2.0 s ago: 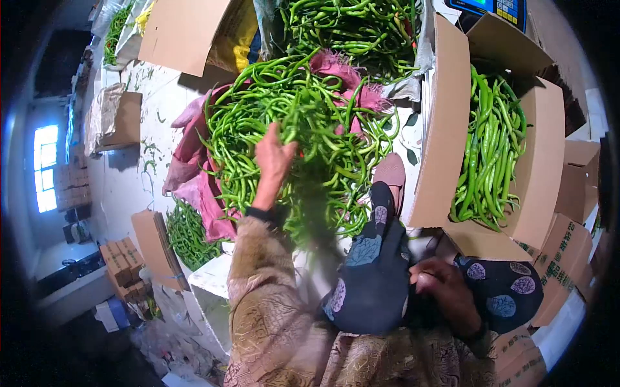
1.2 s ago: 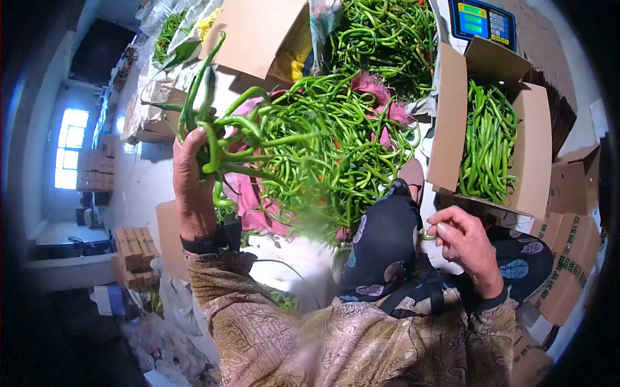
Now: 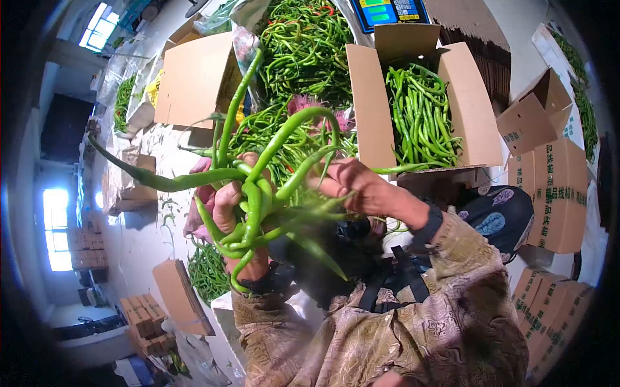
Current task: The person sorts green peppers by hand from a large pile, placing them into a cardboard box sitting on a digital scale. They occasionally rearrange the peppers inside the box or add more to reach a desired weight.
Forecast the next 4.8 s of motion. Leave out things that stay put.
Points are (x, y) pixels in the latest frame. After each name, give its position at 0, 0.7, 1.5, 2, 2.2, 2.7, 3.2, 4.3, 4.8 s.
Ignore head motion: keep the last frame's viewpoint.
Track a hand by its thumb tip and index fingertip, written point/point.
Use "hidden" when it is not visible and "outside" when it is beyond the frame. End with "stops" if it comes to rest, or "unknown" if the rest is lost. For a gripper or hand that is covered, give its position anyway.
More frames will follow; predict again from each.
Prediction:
bunch of green peppers: (247, 193) (314, 206) (325, 206) (337, 202) (341, 200) (345, 202) (344, 197) (352, 198) (356, 196)
few long green peppers: (325, 164) (393, 144) (447, 112) (445, 100) (451, 122) (444, 144) (443, 150) (453, 141) (446, 151)
left hand: (228, 191)/(240, 161) (298, 201)/(323, 177) (306, 194)/(324, 186) (323, 192)/(339, 185) (327, 191)/(342, 183) (331, 187)/(340, 185) (332, 182)/(344, 177) (340, 182)/(348, 176) (344, 179)/(349, 174)
right hand: (325, 187)/(316, 178) (401, 149)/(387, 135) (455, 108)/(439, 103) (449, 85)/(442, 87) (449, 105)/(446, 108) (446, 124)/(443, 129) (459, 131)/(458, 125) (466, 123)/(456, 119) (446, 122)/(439, 112)

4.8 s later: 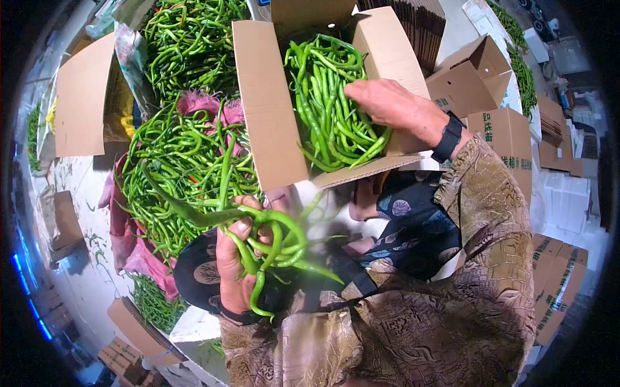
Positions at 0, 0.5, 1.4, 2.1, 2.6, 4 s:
bunch of green peppers: (262, 232) (259, 232) (254, 244) (254, 230) (251, 240) (262, 244)
few curved green peppers: hidden hidden (282, 221) (289, 189) (292, 210) (312, 225)
left hand: (241, 217)/(247, 203) (244, 221)/(251, 206) (241, 220)/(254, 207) (251, 230)/(254, 198) (249, 240)/(254, 206) (263, 231)/(270, 214)
right hand: (368, 105)/(357, 94) (388, 137)/(373, 99) (284, 251)/(254, 209) (278, 211)/(269, 190) (285, 220)/(268, 195) (310, 241)/(313, 215)

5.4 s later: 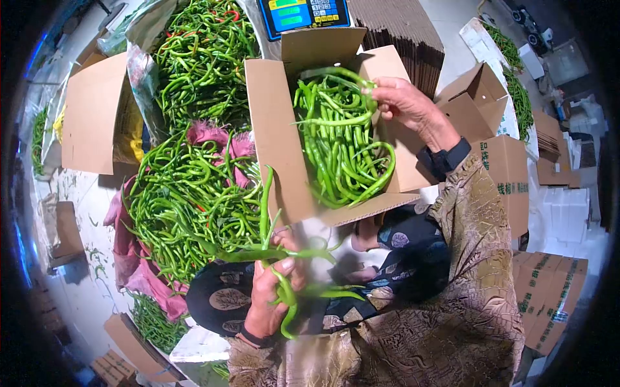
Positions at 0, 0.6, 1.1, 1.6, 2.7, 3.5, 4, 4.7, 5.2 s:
bunch of green peppers: (283, 266) (289, 258) (287, 257) (288, 259) (270, 269) (252, 285) (274, 272) (271, 307) (303, 291)
few curved green peppers: (349, 97) (342, 81) (335, 60) (338, 66) (329, 89) (329, 89) (329, 89) (329, 89) hidden
single long green pepper: hidden hidden hidden (332, 249) (305, 245) (334, 186) (273, 359) hidden hidden
left hand: (288, 259)/(289, 248) (300, 252)/(297, 243) (301, 250)/(298, 240) (298, 253)/(296, 243) (280, 263)/(281, 232) (245, 275)/(242, 235) (256, 261)/(259, 256) (264, 296)/(275, 278) (299, 288)/(302, 255)
right hand: (368, 92)/(365, 94) (344, 67)/(351, 69) (348, 60)/(349, 64) (356, 53)/(350, 49) (290, 255)/(281, 237) (362, 193)/(364, 177) (238, 350)/(236, 331) (298, 281)/(295, 273) (303, 283)/(292, 279)

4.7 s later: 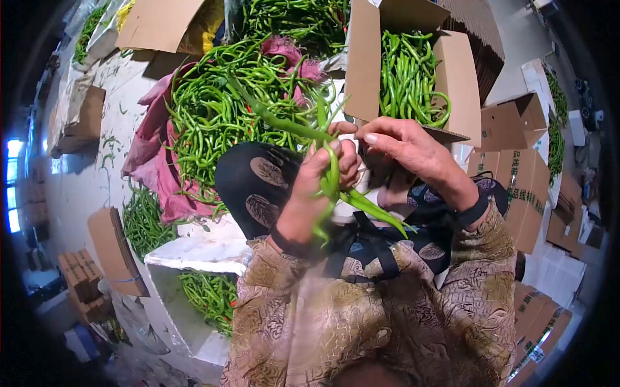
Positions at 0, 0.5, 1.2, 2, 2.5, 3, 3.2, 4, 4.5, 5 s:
bunch of green peppers: (329, 164) (366, 160) (364, 150) (375, 145) (427, 126) (356, 158) (362, 152) (393, 112) (408, 105) (410, 107)
left hand: (333, 142)/(348, 132) (365, 154)/(371, 132) (326, 125)/(339, 124) (372, 127)/(367, 116) (309, 112)/(326, 108) (298, 95)/(333, 92) (288, 100)/(325, 94) (360, 158)/(369, 149) (329, 138)/(342, 130) (326, 132)/(340, 120)
right hand: (371, 138)/(364, 141) (374, 145)/(362, 140) (404, 101)/(397, 115) (371, 165)/(356, 159) (424, 127)/(404, 118) (361, 184)/(338, 156) (355, 168)/(335, 126) (388, 124)/(374, 106) (400, 118)/(388, 102) (406, 100)/(391, 93)

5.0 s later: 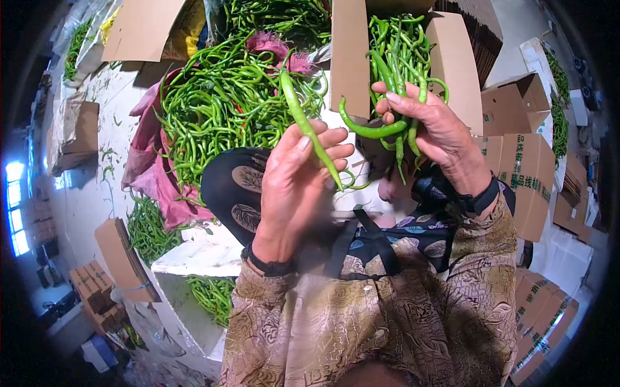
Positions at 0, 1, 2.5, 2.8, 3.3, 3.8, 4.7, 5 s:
bunch of green peppers: (399, 102) (491, 61) (471, 52) (468, 52) (460, 52) (469, 62) (443, 45) (440, 46)
pair of green peppers: (305, 126) (366, 35) (397, 14) (401, 18) (394, 19) stops
left hand: (304, 139)/(320, 123) (394, 33)/(389, 26) (400, 10)/(402, 3) (399, 14)/(402, 6) (453, 56)/(442, 49) (434, 41)/(421, 40) (437, 40)/(433, 43) (434, 48)/(431, 41)
right hand: (394, 95)/(378, 87) (487, 37)/(466, 29) (469, 42)/(456, 42) (465, 44)/(451, 42) (459, 44)/(446, 40) (469, 45)/(458, 45) (436, 49)/(430, 43) (434, 59)/(438, 45)

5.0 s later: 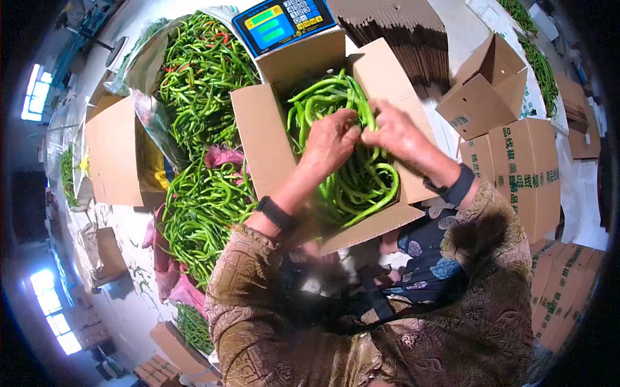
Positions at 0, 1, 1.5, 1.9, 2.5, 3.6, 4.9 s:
left hand: (355, 129)/(352, 115) (365, 134)/(368, 110) (200, 132)/(209, 119) (113, 164)/(121, 154) (244, 263)/(237, 254) (189, 250)/(186, 248) (191, 279)/(182, 266)
right hand: (363, 136)/(365, 107) (385, 141)/(391, 129) (404, 130)/(409, 118) (382, 164)/(379, 146) (372, 286)/(353, 261) (332, 296)/(324, 286) (317, 315)/(310, 302)

